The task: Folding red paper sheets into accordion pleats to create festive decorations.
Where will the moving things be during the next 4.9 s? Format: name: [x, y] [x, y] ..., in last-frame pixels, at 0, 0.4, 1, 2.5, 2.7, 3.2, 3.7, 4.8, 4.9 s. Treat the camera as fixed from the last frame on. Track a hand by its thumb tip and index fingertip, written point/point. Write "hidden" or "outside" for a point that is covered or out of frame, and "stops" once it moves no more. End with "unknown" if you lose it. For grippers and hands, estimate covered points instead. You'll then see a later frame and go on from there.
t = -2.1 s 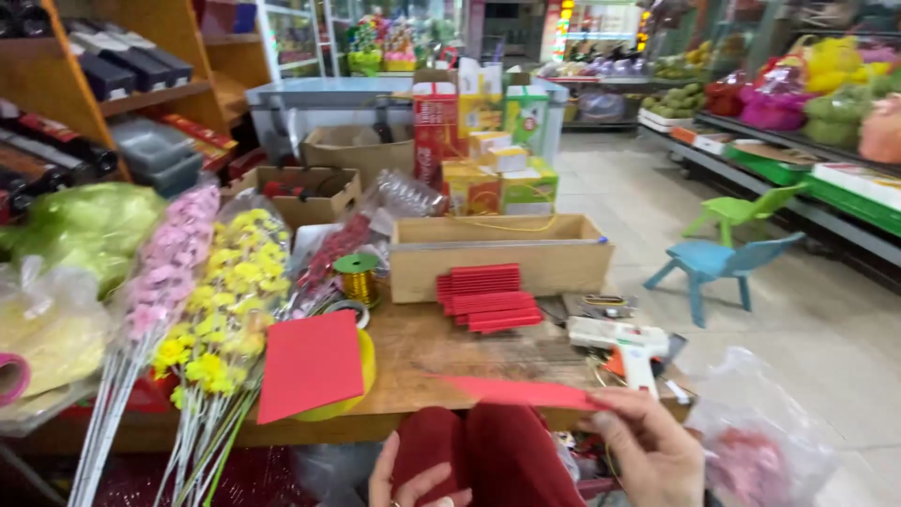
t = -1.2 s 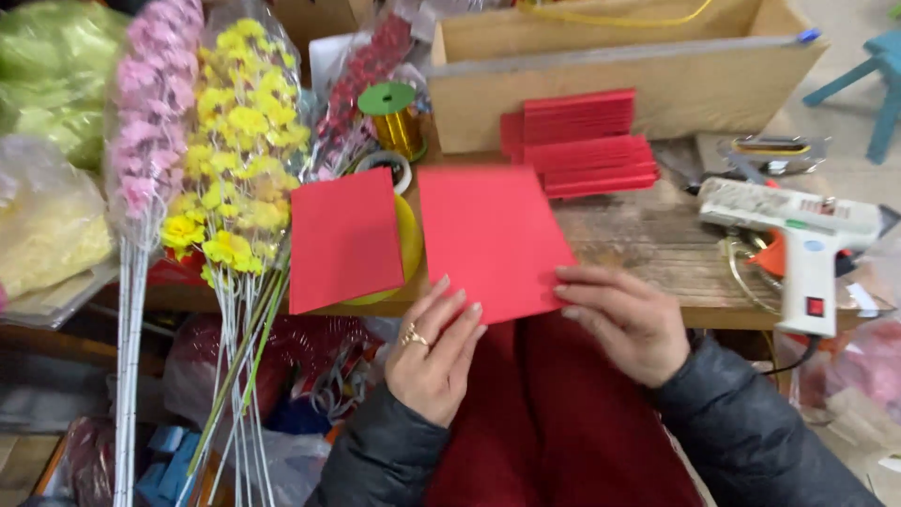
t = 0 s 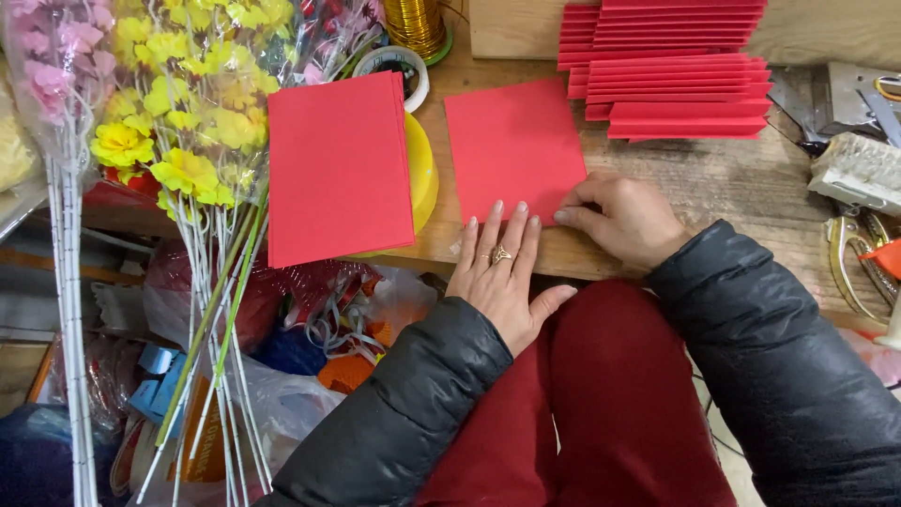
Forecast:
red paper sheet: [515, 152] [514, 153] [509, 155] [518, 154] [517, 156] [517, 158] [518, 160] [608, 263] [604, 284]
left hand: [571, 294]/[536, 218] [567, 291]/[531, 220] [555, 293]/[530, 221] [566, 302]/[534, 221] [568, 307]/[553, 212] [552, 305]/[511, 222] [534, 309]/[463, 234] [629, 347]/[613, 313] [648, 393]/[637, 351]
right hand: [559, 212]/[561, 206] [554, 279]/[554, 228] [545, 295]/[547, 228] [561, 284]/[603, 202] [560, 289]/[594, 208] [565, 290]/[598, 209] [561, 287]/[616, 200] [662, 305]/[654, 299] [675, 323]/[678, 325]

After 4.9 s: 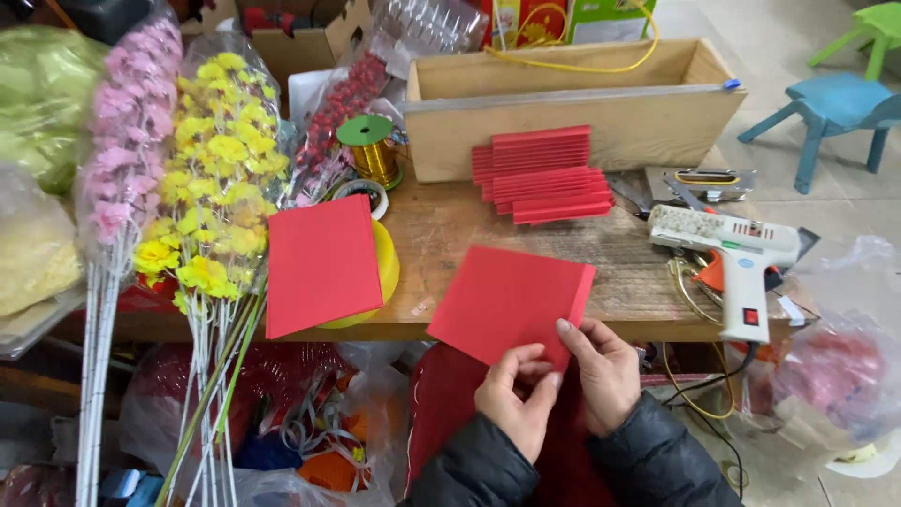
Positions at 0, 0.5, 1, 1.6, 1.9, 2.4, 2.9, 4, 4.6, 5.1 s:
red paper sheet: [512, 306] outside outside outside [454, 276] [452, 250] stops
left hand: [554, 377]/[543, 350] outside outside [545, 416]/[550, 361] [434, 296]/[445, 285] [446, 293]/[455, 289] [457, 301]/[458, 293] [497, 342]/[467, 293] stops
right hand: [561, 324]/[564, 326] outside outside [645, 371]/[642, 317] [530, 283]/[522, 282] [493, 287]/[492, 278] [496, 287]/[491, 280] [504, 294]/[494, 281] [477, 318]/[470, 291] [508, 307]/[509, 301]

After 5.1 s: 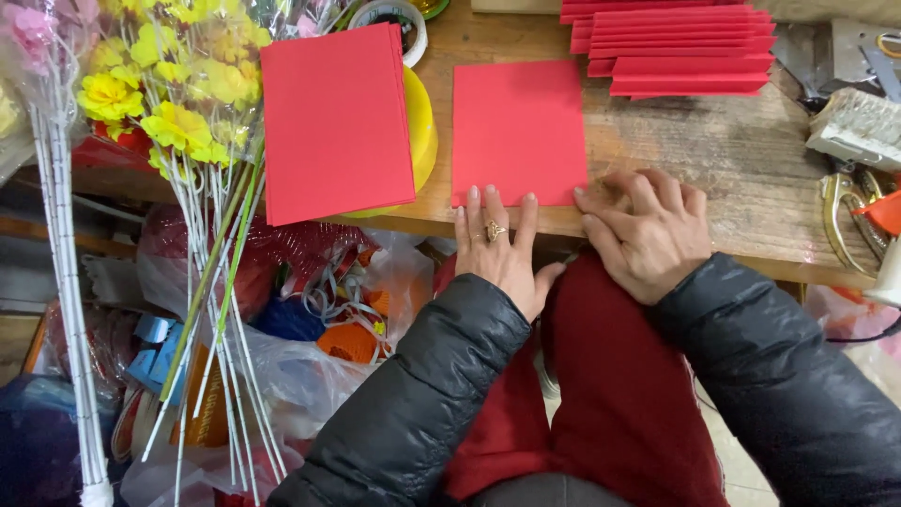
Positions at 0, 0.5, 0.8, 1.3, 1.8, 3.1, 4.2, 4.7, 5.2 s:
red paper sheet: [518, 134] [516, 132] [517, 130] [567, 203] [581, 237] outside outside outside outside
left hand: [558, 269]/[531, 196] [552, 267]/[508, 189] [497, 256]/[441, 189] [578, 313]/[578, 290] [598, 369]/[582, 305] unknown
right hand: [586, 222]/[585, 211] [584, 224]/[579, 200] [586, 221]/[580, 193] [640, 256]/[664, 233] [636, 278]/[704, 212] outside unknown

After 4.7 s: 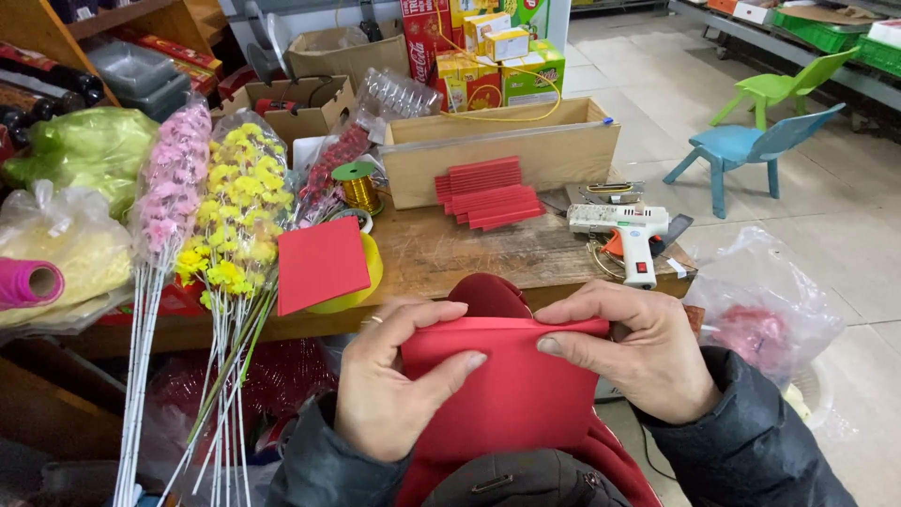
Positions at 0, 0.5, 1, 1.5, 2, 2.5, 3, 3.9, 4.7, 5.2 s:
red paper sheet: [504, 390] [522, 388] [522, 399] [528, 400] [530, 398] [538, 395] [532, 387] [497, 390] [507, 393] [504, 394]
left hand: [476, 355]/[463, 309] [520, 353]/[521, 334] [518, 355]/[521, 343] [522, 358]/[526, 349] [529, 359]/[529, 350] [527, 354]/[529, 342] [504, 364]/[500, 320] [491, 342]/[487, 331] stops
right hand: [544, 345]/[539, 316] [546, 353]/[543, 330] [548, 354]/[543, 339] [547, 355]/[545, 342] [564, 352]/[562, 335] [584, 331]/[576, 325] [608, 315]/[609, 307] [529, 359]/[522, 347] [519, 355]/[521, 355] [517, 351]/[514, 352]

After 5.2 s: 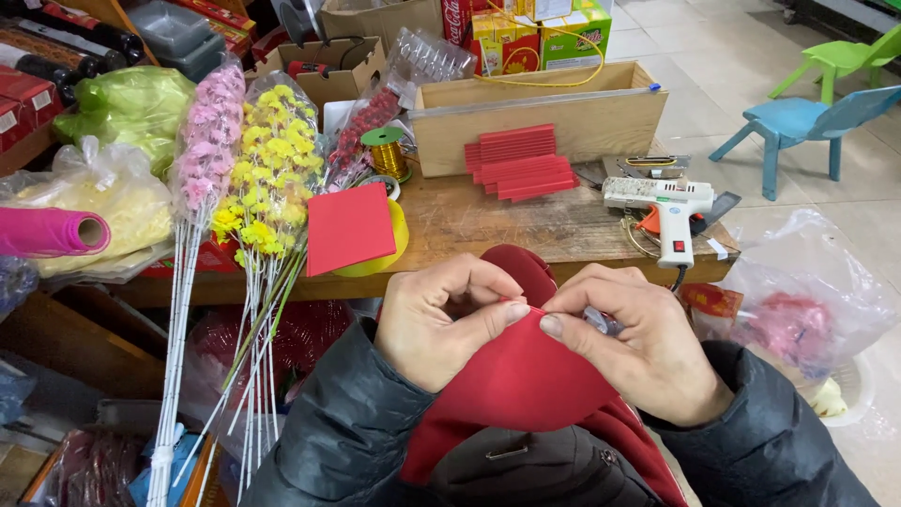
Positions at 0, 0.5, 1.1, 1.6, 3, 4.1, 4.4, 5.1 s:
red paper sheet: [529, 366] [525, 366] [482, 340] [519, 338] [477, 240] [573, 355] [593, 407] [543, 350]
left hand: [525, 308]/[519, 298] [512, 299]/[509, 279] [415, 259]/[401, 239] [507, 311]/[480, 244] [438, 265]/[452, 240] [476, 332]/[500, 316] [491, 342]/[496, 317] [546, 328]/[530, 267]
right hand: [546, 323]/[542, 324] [533, 336]/[554, 340] [643, 307]/[644, 308] [570, 311]/[569, 305] [538, 319]/[531, 301] [612, 305]/[580, 306] [648, 296]/[593, 299] [565, 308]/[554, 281]

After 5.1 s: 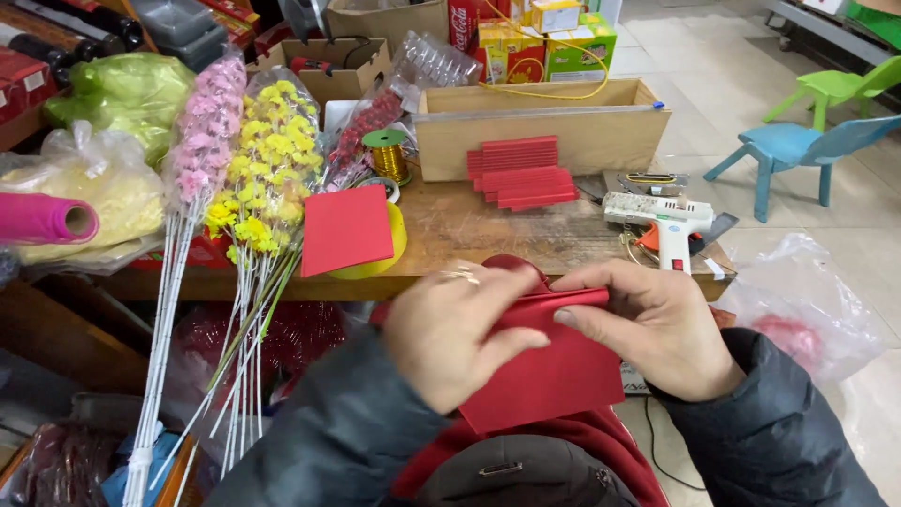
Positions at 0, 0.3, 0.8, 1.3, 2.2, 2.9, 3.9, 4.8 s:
red paper sheet: [542, 359] [556, 383] [554, 386] [553, 390] [536, 345] [516, 349] [507, 379] [498, 383]
left hand: [547, 337]/[532, 275] [545, 316]/[553, 300] [547, 316]/[551, 299] [556, 314]/[560, 321] [492, 323]/[499, 312] [505, 324]/[506, 316] [520, 323]/[511, 314] [501, 310]/[500, 316]
right hand: [565, 317]/[554, 290] [577, 310]/[574, 289] [580, 308]/[581, 294] [581, 312]/[583, 304] [616, 297]/[613, 294] [542, 337]/[537, 321] [528, 328]/[530, 326] [524, 355]/[543, 360]

